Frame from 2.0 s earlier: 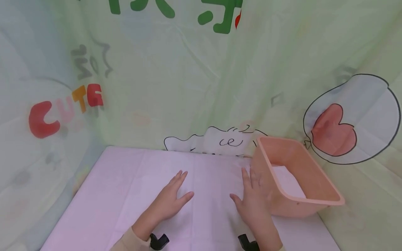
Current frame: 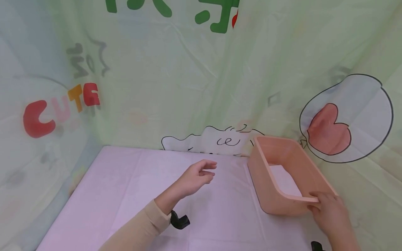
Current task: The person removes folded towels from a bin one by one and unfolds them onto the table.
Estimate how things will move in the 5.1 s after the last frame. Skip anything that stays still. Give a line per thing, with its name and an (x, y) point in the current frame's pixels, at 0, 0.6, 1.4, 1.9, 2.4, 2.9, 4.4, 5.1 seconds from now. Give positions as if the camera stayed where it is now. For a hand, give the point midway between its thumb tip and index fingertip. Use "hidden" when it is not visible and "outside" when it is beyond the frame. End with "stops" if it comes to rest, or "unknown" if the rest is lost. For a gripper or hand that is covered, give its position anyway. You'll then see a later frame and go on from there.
peach plastic bin: (289, 176) (289, 175) (289, 175) (284, 178) (278, 182) (270, 188) (254, 196) (251, 197)
left hand: (225, 169) (230, 166) (237, 163) (239, 161) (246, 160) (257, 158) (264, 158) (261, 164)
right hand: (319, 200) (319, 202) (318, 204) (310, 206) (308, 214) (301, 223) (283, 237) (282, 239)

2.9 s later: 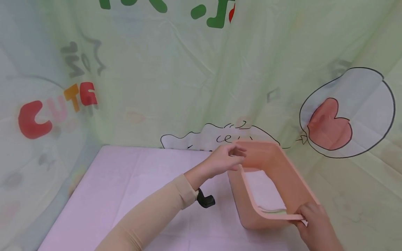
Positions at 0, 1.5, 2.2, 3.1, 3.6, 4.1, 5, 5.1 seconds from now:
peach plastic bin: (269, 185) (255, 195) (252, 197) stops
white towel: (264, 191) (264, 191) (264, 191) (264, 191) (264, 191) (264, 191) (245, 179) (245, 180)
left hand: (256, 155) (264, 155) (261, 161) (251, 173) (250, 175) (244, 181) stops
right hand: (302, 220) (284, 234) (282, 236) (283, 237) (276, 231) (281, 238) (276, 233) (277, 233)

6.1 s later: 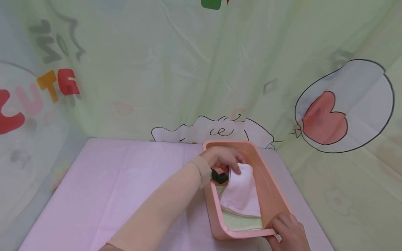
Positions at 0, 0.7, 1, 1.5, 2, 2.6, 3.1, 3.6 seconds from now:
peach plastic bin: (245, 192) (246, 192) (245, 192) (246, 190) (248, 187) (250, 185) (255, 182) (260, 179)
white towel: (241, 190) (243, 182) (243, 173) (244, 169) (240, 160) (240, 159) (231, 160) (215, 166)
left hand: (252, 173) (257, 167) (255, 160) (254, 153) (248, 145) (248, 141) (238, 141) (221, 149)
right hand: (271, 231) (271, 230) (270, 227) (270, 223) (274, 223) (276, 219) (279, 217) (283, 212)

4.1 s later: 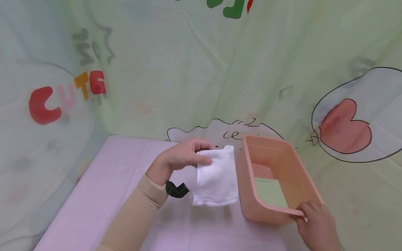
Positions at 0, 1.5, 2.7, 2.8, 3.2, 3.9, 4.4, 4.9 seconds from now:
peach plastic bin: (278, 181) (288, 175) stops
white towel: (216, 177) (194, 205) (175, 197) (174, 197) (173, 194) (170, 192) stops
left hand: (225, 161) (203, 188) (180, 177) (179, 176) (177, 174) (174, 170) (172, 167) (166, 167)
right hand: (299, 211) (319, 206) (320, 204) (320, 203) (319, 202) (306, 192) (287, 180) (264, 166)

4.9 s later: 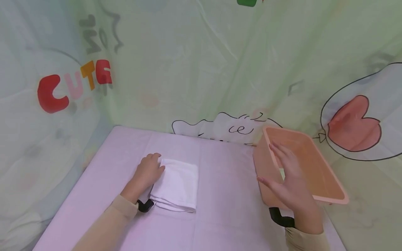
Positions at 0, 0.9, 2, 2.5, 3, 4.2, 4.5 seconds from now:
left hand: (171, 160) (164, 171) (159, 193) (162, 197) (162, 197) (167, 198) (174, 201)
right hand: (272, 163) (222, 152) (181, 158) (174, 159) (174, 163) (196, 160) (200, 160)

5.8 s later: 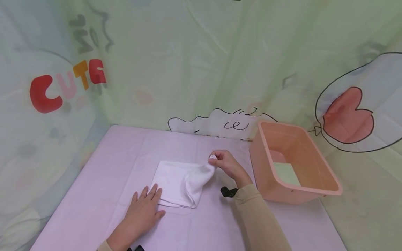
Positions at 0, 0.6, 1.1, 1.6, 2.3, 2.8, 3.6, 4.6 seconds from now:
white towel: (183, 183) (185, 183) (186, 183) (187, 184) (189, 184) (191, 184) (191, 184) (194, 186)
right hand: (218, 161) (222, 165) (225, 167) (227, 171) (236, 181) (243, 182) (229, 178) (245, 196)

